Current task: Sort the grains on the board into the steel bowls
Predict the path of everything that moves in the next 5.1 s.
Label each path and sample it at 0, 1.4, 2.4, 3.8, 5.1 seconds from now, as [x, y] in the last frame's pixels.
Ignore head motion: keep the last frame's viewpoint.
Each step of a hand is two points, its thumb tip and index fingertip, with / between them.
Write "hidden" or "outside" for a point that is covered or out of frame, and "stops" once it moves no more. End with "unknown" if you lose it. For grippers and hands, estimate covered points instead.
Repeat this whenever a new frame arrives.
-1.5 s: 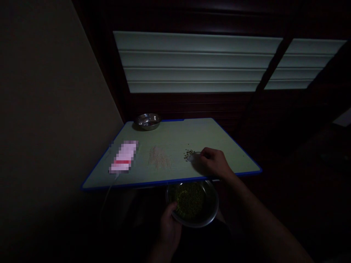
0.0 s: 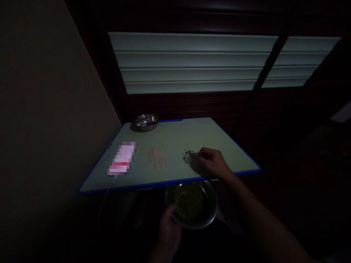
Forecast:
small clear plastic scraper: [193, 158] [191, 159] [186, 172] [190, 153] [189, 153]
right hand: [200, 158]/[200, 161] [198, 158]/[199, 161] [194, 171]/[197, 173] [197, 155]/[196, 158] [197, 155]/[196, 157]

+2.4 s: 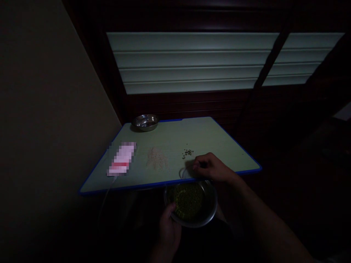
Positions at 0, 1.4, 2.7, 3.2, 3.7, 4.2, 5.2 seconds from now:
small clear plastic scraper: [186, 172] [190, 153] [190, 153] [190, 153] [184, 150] [186, 149] [190, 148]
left hand: [174, 201]/[174, 190] [175, 201]/[175, 190] [174, 202]/[175, 191] [174, 201]/[175, 191] [174, 201]/[176, 192] [171, 200]/[175, 197] [175, 201]/[177, 196]
right hand: [194, 171]/[197, 172] [198, 155]/[196, 157] [197, 154]/[196, 157] [197, 155]/[196, 157] [191, 152]/[188, 151] [143, 146]/[136, 146] [198, 149]/[197, 149]

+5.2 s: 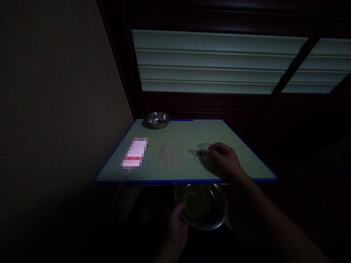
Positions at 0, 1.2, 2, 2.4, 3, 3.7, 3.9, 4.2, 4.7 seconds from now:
small clear plastic scraper: [202, 149] [198, 157] [200, 155] [197, 155] [197, 158] [192, 171] [193, 171] [200, 164] [213, 154]
left hand: [183, 200]/[185, 195] [183, 202]/[183, 192] [183, 202]/[185, 194] [183, 202]/[184, 192] [183, 202]/[184, 190] [182, 200]/[181, 188] [182, 200]/[181, 188] [182, 201]/[184, 191] [182, 201]/[183, 190]
right hand: [210, 151]/[208, 151] [204, 156]/[202, 158] [204, 155]/[202, 156] [203, 154]/[201, 155] [203, 156]/[200, 158] [199, 170]/[197, 171] [198, 171]/[197, 172] [208, 164]/[207, 166] [219, 154]/[218, 156]

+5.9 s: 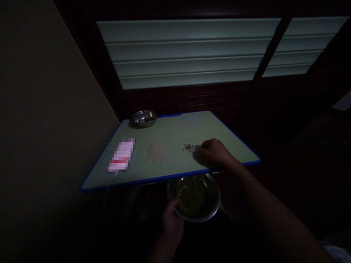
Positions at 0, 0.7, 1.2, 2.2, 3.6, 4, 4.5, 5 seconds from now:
small clear plastic scraper: [195, 149] [185, 151] [178, 151] [178, 144] [186, 146] [185, 146] [183, 146] [181, 146]
right hand: [200, 150]/[200, 153] [192, 153]/[194, 156] [182, 153]/[184, 156] [186, 146]/[185, 147] [194, 145]/[192, 147] [193, 146]/[191, 148] [190, 146]/[189, 149] [188, 146]/[186, 148]

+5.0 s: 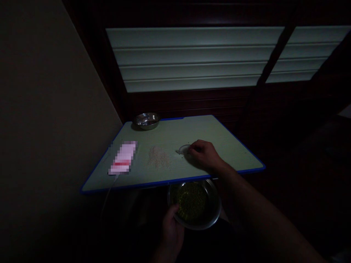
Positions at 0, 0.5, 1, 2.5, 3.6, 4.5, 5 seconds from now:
small clear plastic scraper: [183, 150] [183, 152] [182, 162] [197, 148] [196, 152] [195, 154] [195, 154]
right hand: [190, 150]/[188, 152] [191, 152]/[189, 153] [189, 160]/[190, 162] [205, 150]/[202, 152] [204, 153]/[202, 155] stops

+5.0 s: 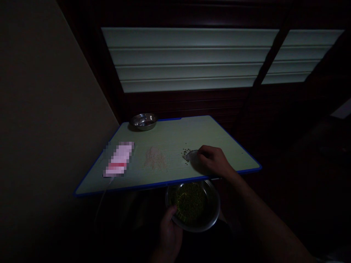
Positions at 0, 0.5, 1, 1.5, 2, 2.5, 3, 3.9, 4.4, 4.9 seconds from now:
small clear plastic scraper: [192, 155] [190, 158] [185, 158] [184, 167] [184, 172] [186, 174] [190, 158] [194, 150] stops
right hand: [200, 155]/[198, 158] [199, 159]/[197, 161] [194, 160]/[190, 154] [192, 169]/[187, 163] [193, 174]/[187, 168] [196, 174]/[192, 170] [198, 161]/[197, 159] [201, 153]/[199, 152] stops

